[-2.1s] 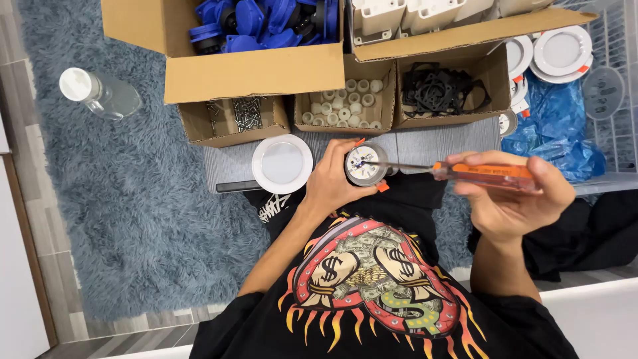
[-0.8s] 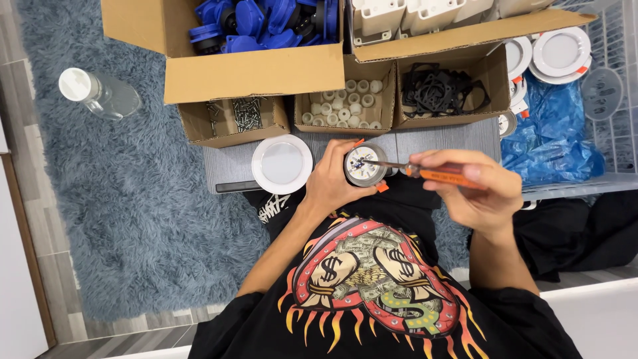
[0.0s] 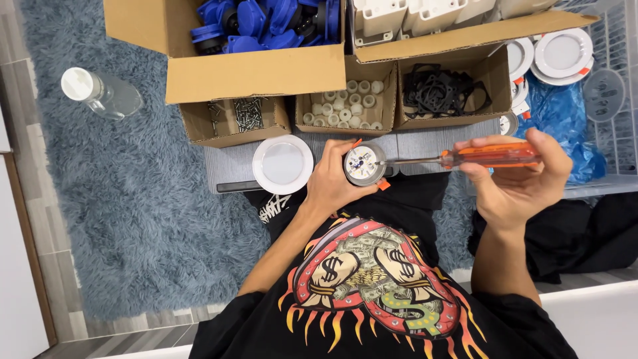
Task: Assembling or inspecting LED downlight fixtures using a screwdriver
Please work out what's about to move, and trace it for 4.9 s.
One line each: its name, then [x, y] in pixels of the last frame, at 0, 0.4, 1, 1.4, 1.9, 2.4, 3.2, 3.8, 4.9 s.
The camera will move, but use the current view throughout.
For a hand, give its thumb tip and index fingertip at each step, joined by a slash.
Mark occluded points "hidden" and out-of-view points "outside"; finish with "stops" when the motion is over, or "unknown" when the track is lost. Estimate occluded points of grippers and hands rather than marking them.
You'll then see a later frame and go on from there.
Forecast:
orange-handled screwdriver: [469, 157] [467, 151] [494, 139] [447, 175] [483, 206] [500, 202] [480, 219] [480, 225] [468, 225]
gray finned downlight housing: [364, 164] [364, 164] [358, 166] [352, 179] [341, 167] [337, 167] [327, 164] [312, 158] [320, 160]
left hand: [382, 184]/[352, 144] [381, 185]/[350, 144] [377, 191]/[342, 135] [318, 180]/[372, 155] [314, 166]/[355, 140] [317, 160]/[351, 141] [314, 165]/[337, 137] [295, 160]/[319, 128] [313, 165]/[324, 130]
right hand: [467, 166]/[530, 138] [468, 156]/[531, 126] [518, 130]/[569, 89] [445, 153]/[440, 122] [531, 204]/[534, 182] [577, 236]/[591, 206] [568, 276]/[502, 209] [500, 259]/[542, 227] [485, 241]/[478, 228]

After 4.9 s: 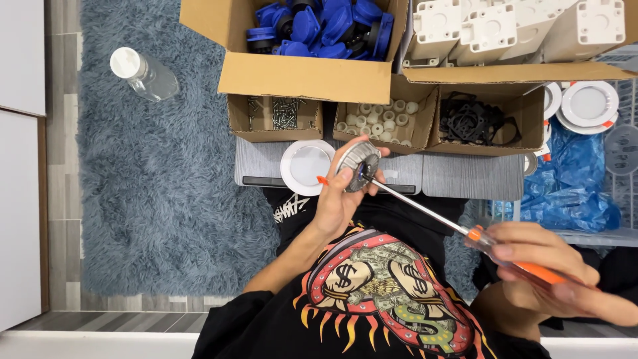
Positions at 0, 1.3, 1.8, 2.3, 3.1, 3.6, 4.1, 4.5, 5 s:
orange-handled screwdriver: [496, 249] [450, 196] [454, 189] [452, 191] [449, 192] [427, 179] [429, 171] [429, 168] [436, 165]
gray finned downlight housing: [358, 167] [394, 192] [390, 170] [395, 178] [391, 181] [335, 24] [300, 26] stops
white trim ring: [307, 168] [307, 168] [307, 168] [307, 168] [307, 168] [307, 168] [307, 168] [318, 167] [322, 171]
frosted diffuser disc: [307, 167] [307, 167] [307, 167] [307, 167] [307, 167] [307, 167] [307, 167] [317, 165] [322, 171]
left hand: [353, 170]/[365, 139] [374, 192]/[374, 177] [385, 178]/[356, 165] [390, 190]/[378, 141] [386, 196]/[379, 147] [321, 36]/outside [291, 21]/[285, 7] [330, 164]/[327, 143] [331, 190]/[317, 153]
right hand: [513, 268]/[506, 254] [410, 207]/[421, 171] [414, 181]/[438, 179] [411, 188]/[437, 154] [403, 201]/[430, 171] [414, 182]/[423, 171] [417, 174]/[412, 163] [419, 171]/[417, 160] [380, 191]/[381, 180]

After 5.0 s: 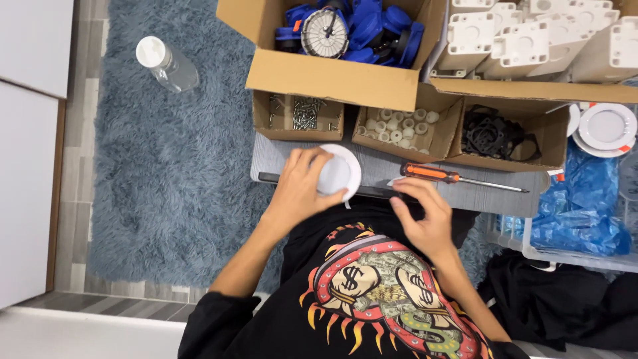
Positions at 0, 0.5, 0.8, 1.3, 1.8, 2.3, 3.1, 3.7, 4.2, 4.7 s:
white trim ring: [334, 174] [390, 204] [408, 203] [420, 200] [415, 189] [427, 193] [423, 192] [430, 185] [430, 172] [442, 176]
frosted diffuser disc: [334, 174] [388, 205] [404, 204] [415, 203] [414, 191] [416, 143] hidden hidden hidden hidden
left hand: [343, 194]/[332, 156] [396, 231]/[402, 193] [414, 233]/[420, 196] [425, 234]/[440, 202] [422, 227]/[426, 181] [406, 149]/[419, 151] [407, 188]/[422, 170] [402, 179]/[414, 175] [407, 179]/[412, 158] [419, 180]/[420, 157]
right hand: [392, 198]/[393, 188] [422, 198]/[392, 189] [441, 199]/[407, 189] [448, 198]/[430, 177] [451, 188]/[418, 181] [468, 197]/[428, 190] [446, 200]/[435, 196] [459, 195]/[470, 175] [467, 188]/[476, 176] [485, 186]/[491, 186]

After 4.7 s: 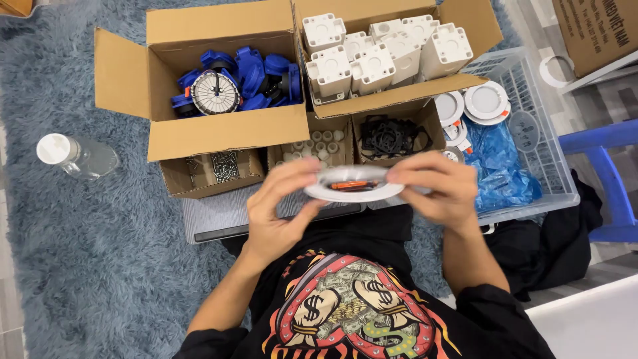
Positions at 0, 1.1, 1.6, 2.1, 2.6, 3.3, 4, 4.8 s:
white trim ring: [354, 184] [369, 39] [369, 39] [369, 39] [369, 39] [369, 39] hidden hidden
gray finned downlight housing with black wire: hidden hidden hidden hidden [359, 183] [324, 209] [331, 214] [324, 222]
white downlight cover with diffuser: [447, 106] [447, 106] [444, 109] [507, 97] [338, 192] [305, 212] [313, 212] [306, 216]
left hand: [329, 196]/[320, 177] [342, 227]/[342, 218] [348, 230]/[348, 221] [340, 228]/[343, 221] [334, 243]/[316, 170] [300, 254]/[298, 171] [337, 228]/[330, 177] [307, 245]/[309, 182]
right hand: [389, 183]/[391, 182] [536, 32]/[546, 38] [450, 107]/[461, 109] [518, 106]/[530, 106] [385, 224]/[379, 228] [322, 250]/[332, 181] [321, 232]/[323, 197] [312, 233]/[312, 206]

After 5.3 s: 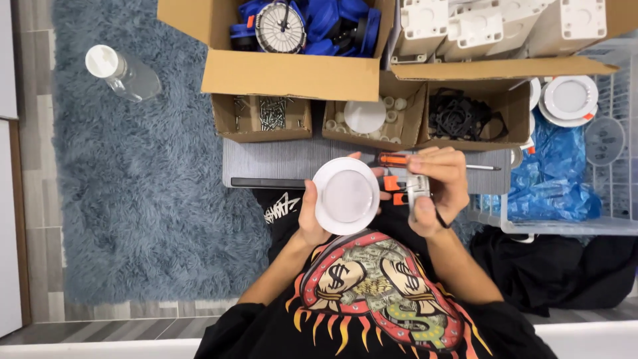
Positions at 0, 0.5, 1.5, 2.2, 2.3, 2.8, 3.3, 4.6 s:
orange-handled screwdriver: [407, 161] [407, 161] [407, 161] [506, 200] [522, 210] [486, 190] [470, 198] [462, 209]
gray finned downlight housing with black wire: [419, 193] [416, 186] [363, 188] [377, 187] [379, 187] stops
white downlight cover with diffuser: [345, 195] [314, 174] [310, 168] stops
left hand: [310, 180]/[361, 154] [299, 171]/[290, 151] [379, 217]/[356, 161] [391, 213]/[375, 163] [392, 212]/[375, 162] [391, 205]/[376, 161] stops
right hand: [418, 201]/[411, 171] [462, 172]/[414, 155] [413, 211]/[413, 185] [479, 204]/[512, 186] [505, 212]/[590, 207] [477, 199]/[548, 196] [468, 208]/[519, 216] [451, 223]/[520, 229]

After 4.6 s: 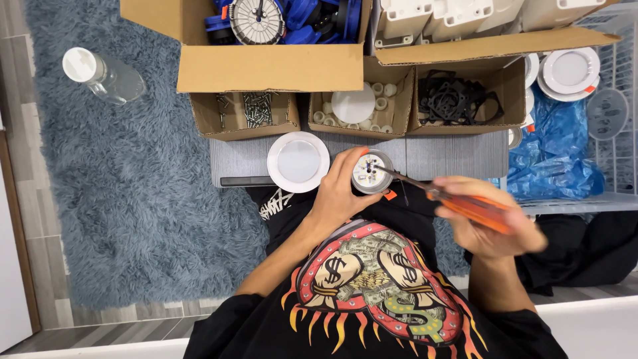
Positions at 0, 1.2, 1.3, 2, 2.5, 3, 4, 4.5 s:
orange-handled screwdriver: [451, 198] [434, 195] [430, 196] [444, 182] [442, 182] [439, 181] [510, 207] [418, 190]
gray finned downlight housing with black wire: [372, 173] [371, 172] [371, 172] [371, 172] [370, 172] [370, 172] [369, 174] [361, 180]
left hand: [383, 190]/[366, 151] [380, 194]/[365, 151] [381, 192]/[366, 151] [385, 190]/[364, 150] [384, 191]/[364, 150] [382, 191]/[364, 150] [382, 189]/[360, 152] [386, 195]/[345, 171]
right hand: [442, 212]/[512, 217] [420, 212]/[478, 195] [417, 208]/[478, 195] [435, 192]/[502, 179] [433, 193]/[500, 178] [431, 193]/[487, 179] [510, 208]/[585, 159] [389, 206]/[393, 177]

